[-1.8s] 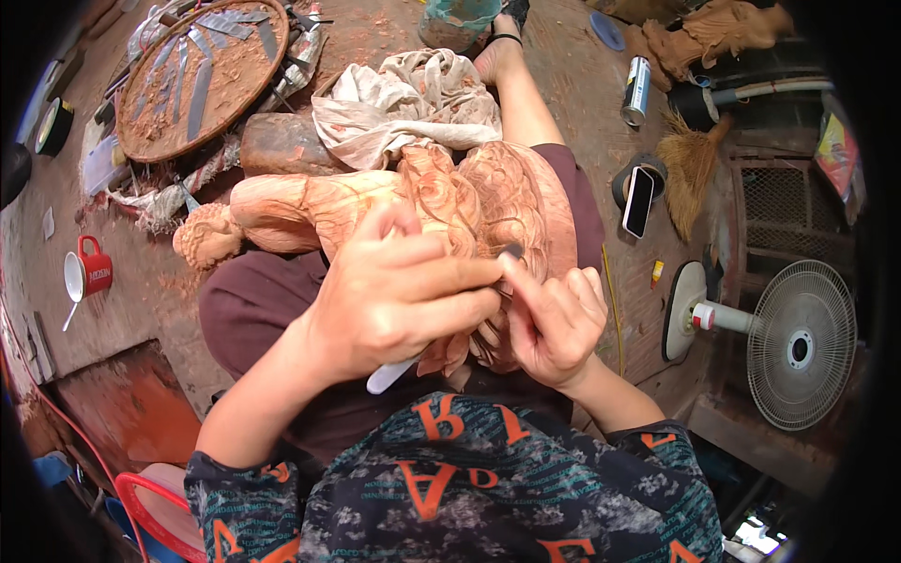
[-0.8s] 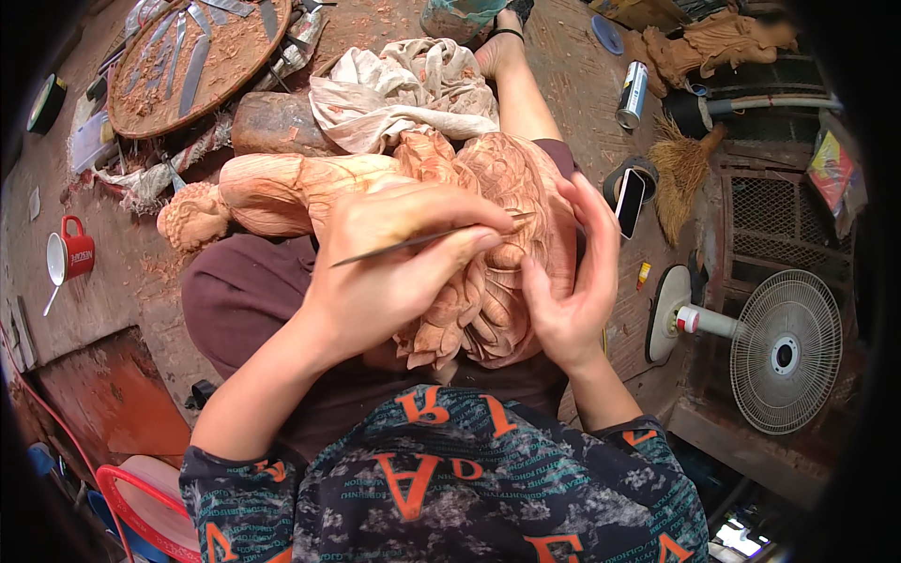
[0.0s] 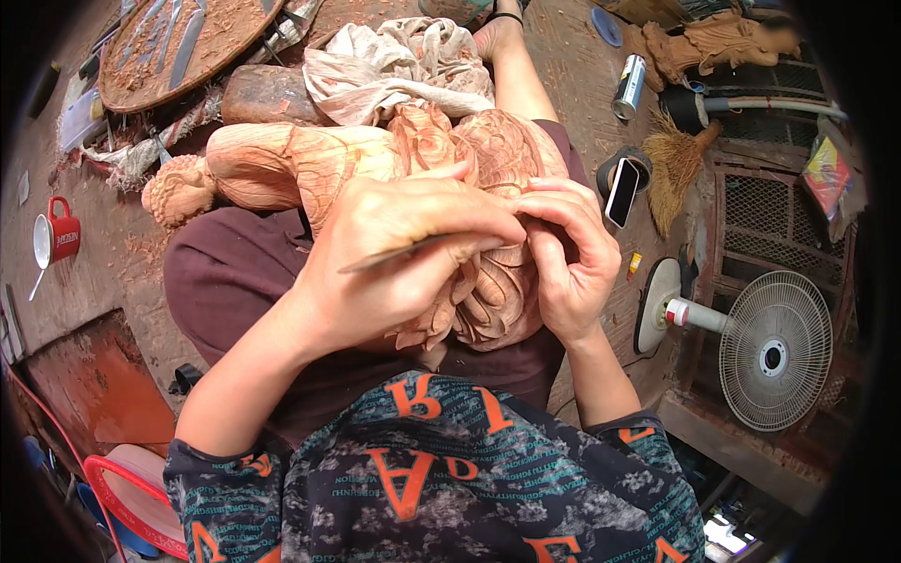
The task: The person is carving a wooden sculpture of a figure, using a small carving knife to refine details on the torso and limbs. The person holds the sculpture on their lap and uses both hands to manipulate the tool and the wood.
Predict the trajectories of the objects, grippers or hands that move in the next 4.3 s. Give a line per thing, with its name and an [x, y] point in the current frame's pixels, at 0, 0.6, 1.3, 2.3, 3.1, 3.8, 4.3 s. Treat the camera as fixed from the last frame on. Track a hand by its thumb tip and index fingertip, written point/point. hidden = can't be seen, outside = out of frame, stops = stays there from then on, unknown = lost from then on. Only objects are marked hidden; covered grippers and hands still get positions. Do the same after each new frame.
flat steel carving knife: [436, 238] [431, 239] [431, 257] [463, 228] [461, 293] [420, 228] [415, 195]
left hand: [482, 232]/[511, 222] [478, 235]/[505, 225] [462, 251]/[508, 237] [490, 230]/[521, 224] [466, 271]/[503, 255] [441, 247]/[474, 231] [441, 216]/[456, 196]
right hand: [538, 224]/[523, 199] [539, 225]/[522, 205] [536, 229]/[519, 205] [541, 225]/[525, 194] [557, 244]/[563, 220] [476, 261]/[520, 187] [477, 225]/[512, 214]

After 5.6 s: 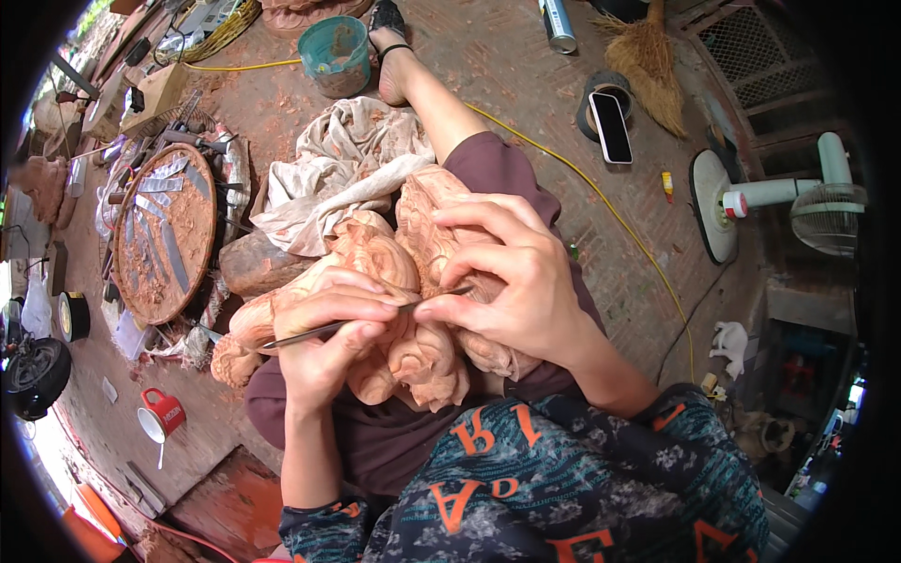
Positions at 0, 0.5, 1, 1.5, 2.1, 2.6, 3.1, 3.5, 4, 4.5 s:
flat steel carving knife: [369, 318] [362, 304] [355, 314] [361, 333] [435, 422] [396, 338] hidden hidden hidden hidden
right hand: [426, 306]/[459, 276] [424, 299]/[455, 271] [422, 300]/[456, 257] [487, 275]/[486, 241] [512, 346]/[493, 348] [433, 340]/[367, 322] [402, 313]/[292, 302] [396, 308]/[299, 304] [405, 331]/[313, 312] [415, 309]/[373, 303]

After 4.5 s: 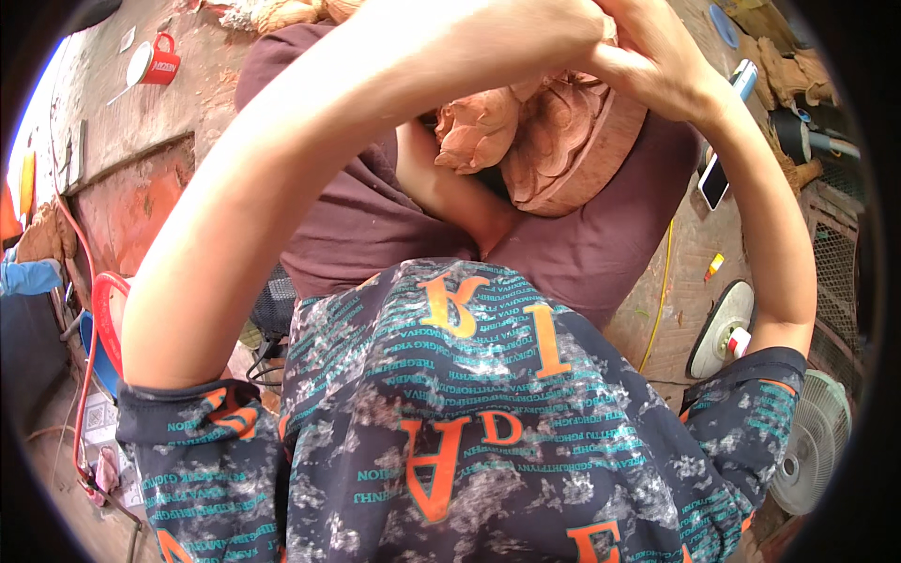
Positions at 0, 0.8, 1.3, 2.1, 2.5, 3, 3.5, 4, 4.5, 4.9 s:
flat steel carving knife: hidden [494, 8] [490, 20] [500, 2] [486, 15] [504, 121] [494, 136] [489, 128] [502, 124] [497, 114]
left hand: [560, 42]/[543, 22] [539, 35]/[533, 41] [543, 34]/[531, 33] [560, 31]/[550, 43] [563, 13]/outside [510, 108]/[540, 107] [527, 117]/[554, 109] [512, 108]/[538, 112] [525, 103]/[548, 106] [514, 105]/[539, 108]
right hand: [556, 46]/[527, 5] [522, 55]/outside [508, 51]/[487, 18] [536, 70]/[491, 6] [583, 68]/outside [535, 159]/[562, 91] [537, 162]/[559, 101] [525, 165]/[552, 103] [534, 170]/[561, 100] [533, 166]/[557, 98]

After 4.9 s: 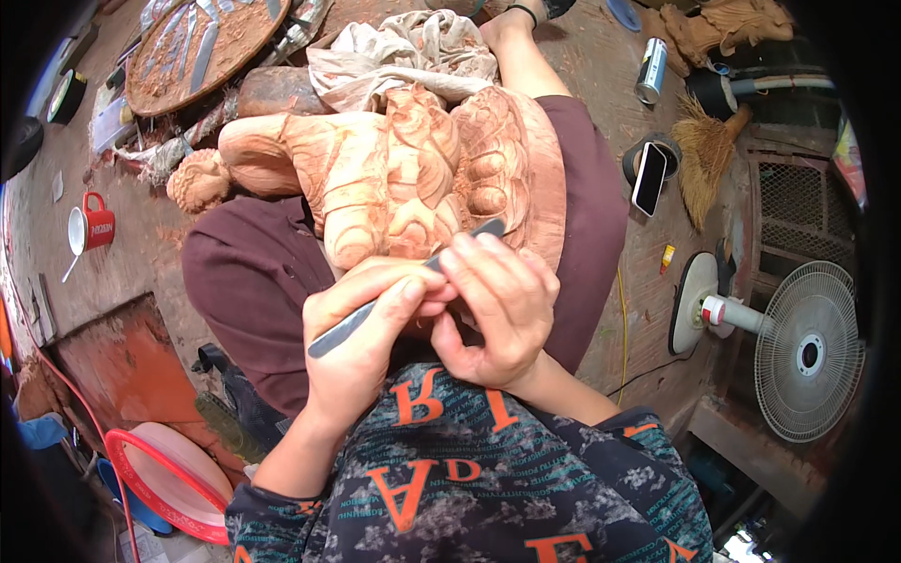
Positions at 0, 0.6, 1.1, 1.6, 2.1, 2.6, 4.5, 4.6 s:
flat steel carving knife: [408, 286] [414, 288] [390, 356] [424, 308] [426, 315] [425, 316] [434, 360] [438, 363]
left hand: [418, 283]/[438, 274] [424, 287]/[440, 279] [429, 311]/[436, 283] [449, 279]/[460, 250] [459, 279]/[462, 262] [457, 278]/[462, 260] [468, 312]/[474, 292] [476, 320]/[482, 301]
right hand: [449, 304]/[451, 251] [458, 299]/[452, 252] [455, 333]/[412, 316] [463, 285]/[421, 274] [456, 301]/[411, 283] [461, 301]/[417, 285] [446, 338]/[420, 312] [456, 350]/[429, 323]

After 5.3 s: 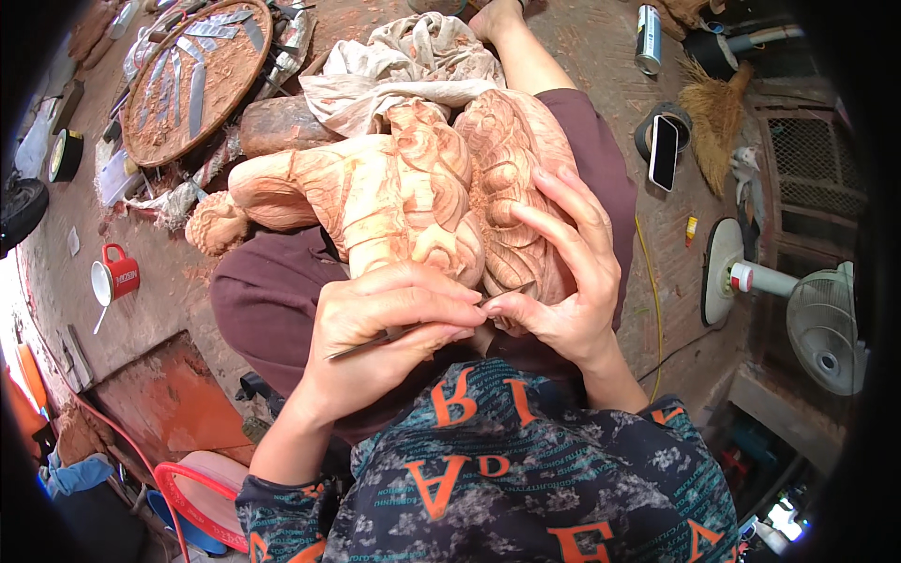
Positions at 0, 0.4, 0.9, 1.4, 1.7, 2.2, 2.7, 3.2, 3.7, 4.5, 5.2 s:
flat steel carving knife: [429, 321] [418, 327] [436, 362] [482, 373] [474, 375] [464, 377] [461, 383] [456, 365] [453, 381] [471, 382] [454, 365]
left hand: [456, 328]/[471, 309] [450, 324]/[457, 307] [459, 356]/[450, 343] [501, 331]/[509, 302] [496, 326]/[505, 303] [500, 330]/[505, 316] [489, 345]/[504, 318] [481, 340]/[498, 309] [482, 349]/[493, 319] [483, 357]/[502, 326] [476, 337]/[489, 304]
right hand: [482, 302]/[521, 208] [475, 298]/[517, 220] [487, 405]/[505, 369] [493, 364]/[467, 337] [486, 365]/[460, 340] [477, 367]/[451, 341] [481, 376]/[461, 356] [468, 359]/[447, 341] [467, 369]/[448, 353] [480, 367]/[459, 353] [474, 351]/[452, 332]

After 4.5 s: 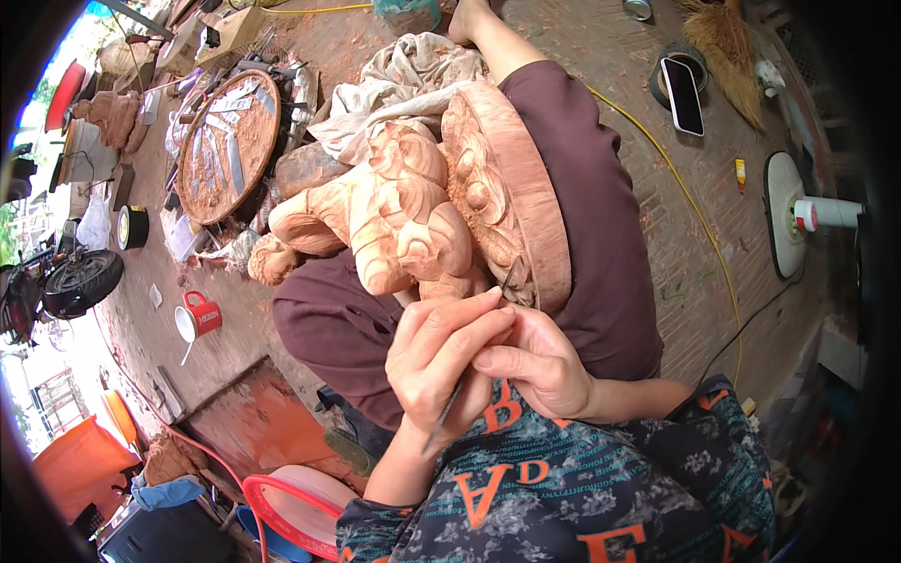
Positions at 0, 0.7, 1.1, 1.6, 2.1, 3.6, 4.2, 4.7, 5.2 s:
flat steel carving knife: [472, 362] [456, 346] [472, 376] [470, 340] [464, 332] [465, 334] [459, 336] [451, 340] [437, 333]
left hand: [489, 338]/[495, 303] [481, 319]/[480, 285] [499, 350]/[502, 314] [457, 337]/[482, 314] [470, 329]/[479, 314] [470, 328]/[474, 314] [466, 330]/[473, 319] [477, 337]/[479, 321] [458, 319]/[464, 309]
right hand: [475, 345]/[457, 335] [470, 331]/[450, 316] [483, 360]/[463, 339] [510, 335]/[496, 310] [508, 334]/[486, 304] [501, 334]/[483, 310] [498, 335]/[477, 314] [492, 303]/[505, 225] [473, 302]/[501, 231]

